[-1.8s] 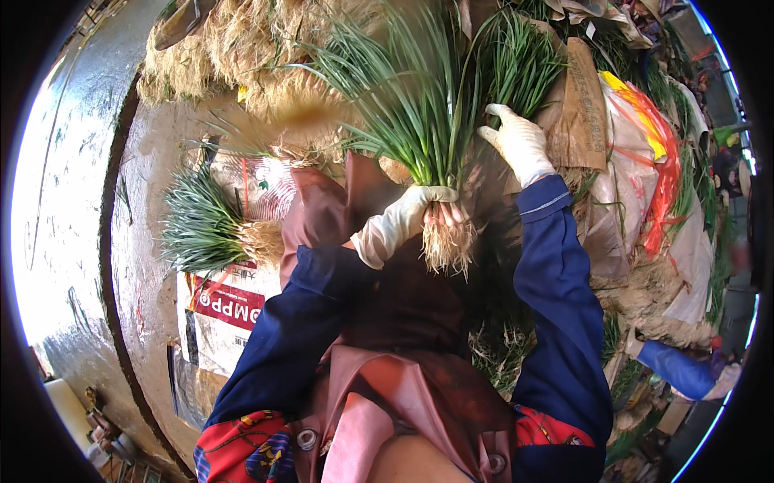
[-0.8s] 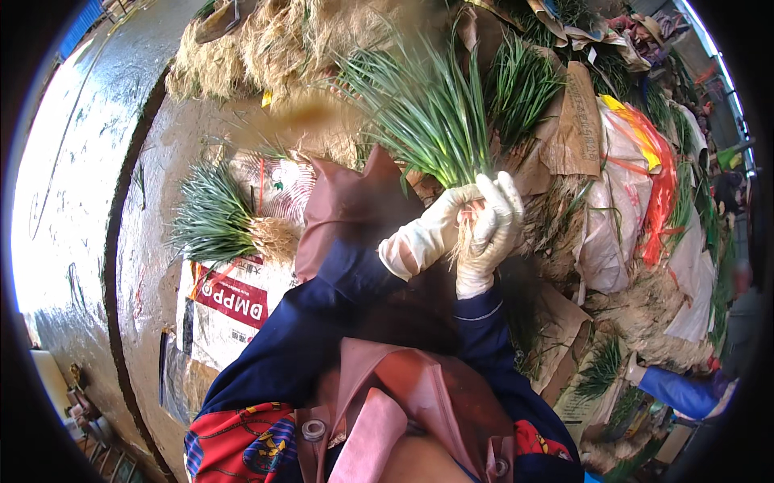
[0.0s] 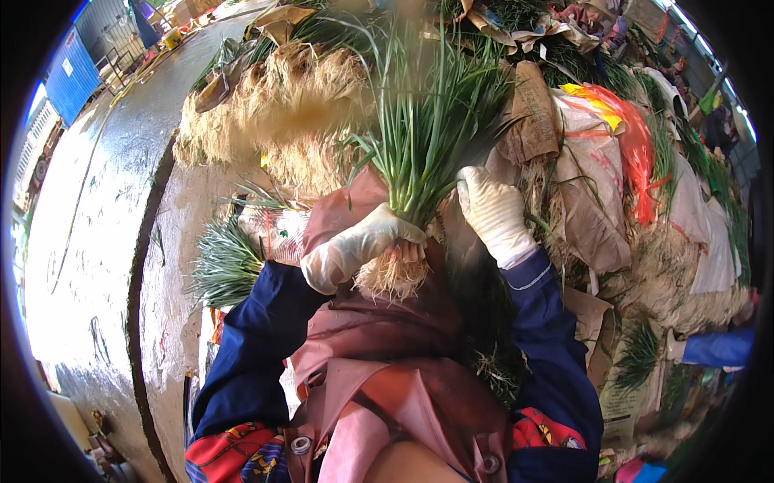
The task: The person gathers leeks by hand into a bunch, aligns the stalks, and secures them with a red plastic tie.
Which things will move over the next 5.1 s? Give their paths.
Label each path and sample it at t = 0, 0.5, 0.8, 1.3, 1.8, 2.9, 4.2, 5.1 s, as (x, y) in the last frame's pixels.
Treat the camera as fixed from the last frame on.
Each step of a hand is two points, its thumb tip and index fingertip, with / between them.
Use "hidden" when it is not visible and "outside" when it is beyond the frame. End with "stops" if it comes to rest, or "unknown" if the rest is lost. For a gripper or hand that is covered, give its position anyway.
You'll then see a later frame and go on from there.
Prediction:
large bunch of green leeks: (411, 169) (396, 182) (384, 197) (370, 210) (358, 220) (357, 235) (265, 265) (230, 267)
left hand: (420, 238)/(424, 232) (350, 194)/(353, 173) (333, 197)/(344, 173) (316, 214)/(328, 190) (311, 227)/(323, 197) (307, 231)/(322, 207) (242, 301)/(234, 286) (248, 267)/(255, 258)
right hand: (465, 185)/(469, 175) (615, 184)/(609, 173) (497, 183)/(494, 186) (433, 229)/(431, 239) (415, 221)/(419, 214) (396, 278)/(396, 273) (358, 188)/(358, 195) (256, 256)/(255, 259)

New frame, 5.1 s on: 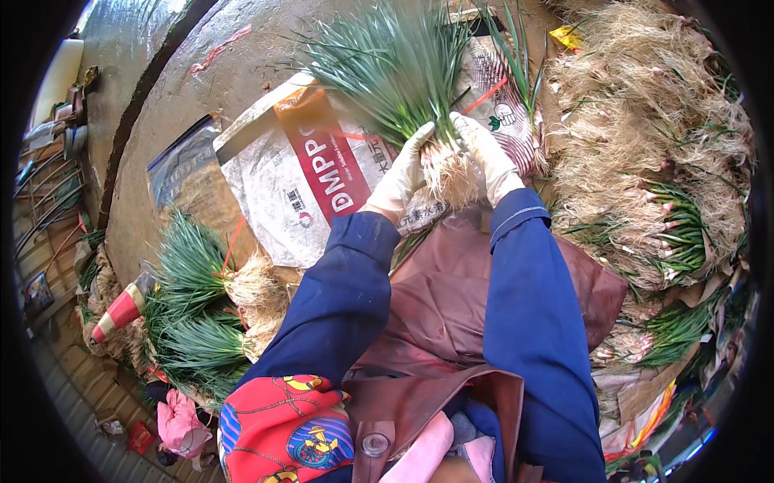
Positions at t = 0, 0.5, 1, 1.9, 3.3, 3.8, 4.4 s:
few loose leek stalks: (522, 70) (522, 70) (528, 79) (510, 52) hidden hidden hidden
clump of untrimmed leeks: hidden hidden hidden hidden (674, 389) (657, 426) (650, 445)
left hand: (430, 126)/(450, 124) (433, 179)/(415, 167) (400, 157)/(391, 152) (398, 148)/(401, 150) (602, 356)/(612, 337) (600, 391)/(612, 380) (602, 398)/(600, 393)
right hand: (453, 123)/(445, 119) (436, 140)/(450, 119) (523, 135)/(532, 137) (509, 112)/(510, 111) (645, 386)/(650, 376) (628, 394)/(628, 398) (627, 391)/(628, 397)

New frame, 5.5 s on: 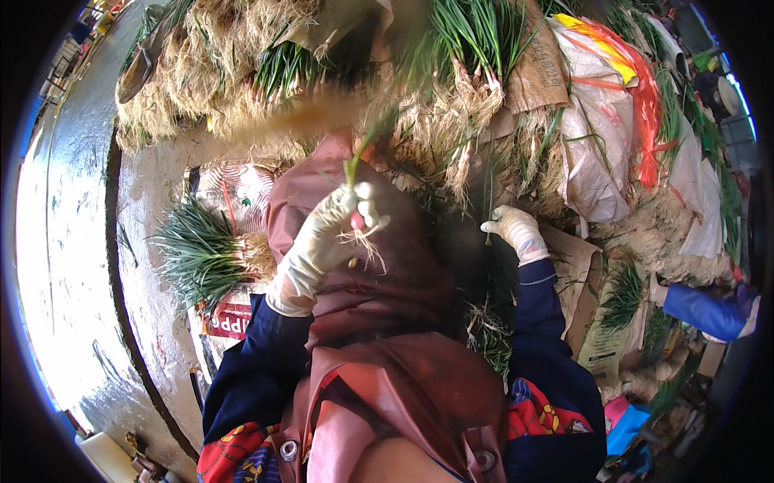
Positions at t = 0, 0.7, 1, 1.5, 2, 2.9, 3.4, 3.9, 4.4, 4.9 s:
small bunch of green leeks: (354, 175) (417, 127) (408, 147) (414, 165) (399, 158) (420, 135) (418, 151) (401, 168) (370, 134) (398, 136)
left hand: (348, 196)/(366, 189) (444, 136)/(447, 144) (423, 167)/(442, 163) (423, 201)/(442, 205) (420, 177)/(431, 174) (437, 147)/(445, 150) (428, 172)/(443, 171) (402, 192)/(421, 188) (390, 150)/(404, 145) (423, 142)/(430, 147)
right hand: (488, 224)/(500, 213) (449, 160)/(455, 150) (449, 128)/(450, 111) (462, 155)/(463, 148) (465, 158)/(457, 170) (444, 164)/(458, 156) (440, 143)/(426, 147) (434, 165)/(431, 166) (445, 65)/(470, 64) (433, 151)/(434, 154)

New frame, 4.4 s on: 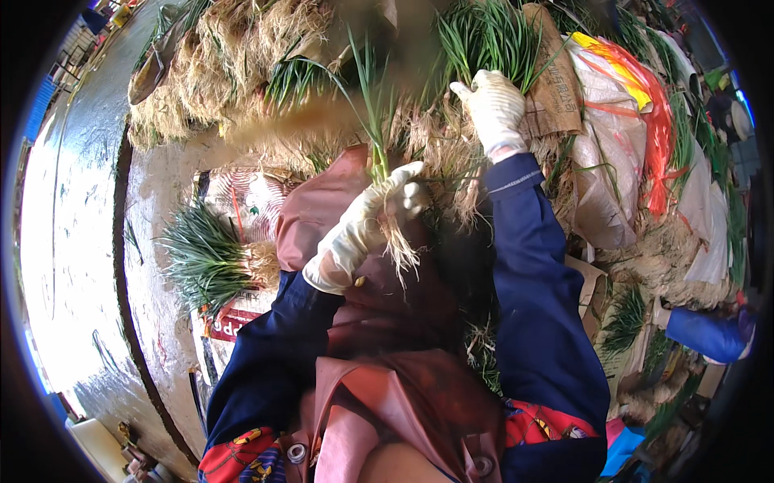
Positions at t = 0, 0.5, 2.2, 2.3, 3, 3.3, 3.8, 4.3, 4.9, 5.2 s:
small bunch of green leeks: (380, 157) (408, 159) (414, 156) (414, 157) (390, 146) (399, 144) (407, 158) (411, 167) (407, 168) (360, 136)
left hand: (399, 175)/(414, 170) (433, 168)/(440, 172) (424, 168)/(441, 169) (422, 168)/(441, 167) (405, 155)/(418, 156) (423, 149)/(431, 154) (434, 175)/(437, 177) (437, 188)/(439, 184) (426, 191)/(426, 195) (363, 156)/(386, 138)
right hand: (459, 87)/(484, 86) (442, 177)/(443, 179) (461, 133)/(455, 138) (459, 135)/(452, 143) (457, 164)/(484, 170) (444, 158)/(458, 159) (436, 143)/(442, 145) (485, 133)/(482, 140) (443, 162)/(442, 169) (547, 212)/(566, 205)

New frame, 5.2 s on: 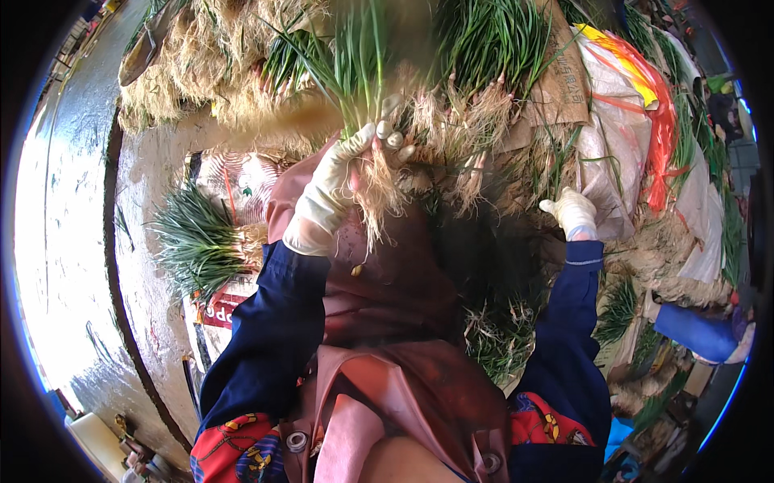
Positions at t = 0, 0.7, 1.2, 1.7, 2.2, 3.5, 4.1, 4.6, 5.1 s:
small bunch of green leeks: (365, 115) (402, 121) (395, 131) (363, 98) (395, 104) (363, 95) (399, 120) (401, 118) (395, 152)
left hand: (368, 136)/(392, 117) (427, 134)/(431, 138) (409, 147)/(432, 147) (379, 109)/(398, 108) (425, 125)/(424, 126) (373, 108)/(389, 105) (422, 139)/(423, 148) (425, 134)/(431, 141) (416, 170)/(422, 170)
right hand: (549, 200)/(568, 194) (418, 164)/(431, 158) (440, 117)/(430, 125) (442, 73)/(464, 80) (426, 114)/(430, 108) (428, 107)/(450, 118) (423, 156)/(425, 159) (489, 220)/(477, 219) (447, 126)/(420, 130)

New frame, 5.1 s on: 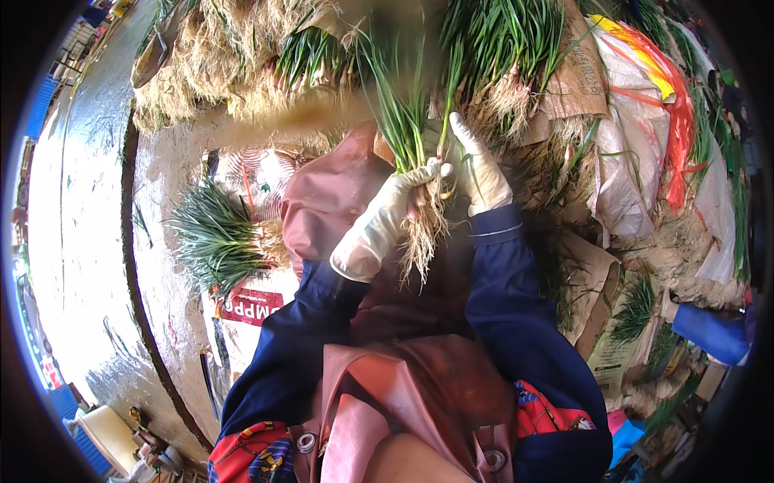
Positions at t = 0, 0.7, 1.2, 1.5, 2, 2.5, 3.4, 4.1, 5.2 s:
small bunch of green leeks: (411, 147) (366, 124) (380, 111) (407, 124) (409, 127) (373, 108) (404, 123) (370, 99) (360, 103)
left hand: (433, 165)/(439, 165) (374, 143)/(394, 132) (406, 129)/(419, 131) (430, 138)/(442, 149) (423, 152)/(432, 141) (379, 127)/(410, 116) (416, 141)/(436, 136) (384, 108)/(407, 116) (374, 115)/(396, 112)
right hand: (463, 120)/(437, 124) (483, 213)/(507, 200) (444, 102)/(443, 109) (445, 120)/(438, 124) (451, 110)/(425, 112) (470, 184)/(478, 187) (457, 143)/(451, 152) (466, 181)/(472, 178) (457, 106)/(470, 99)

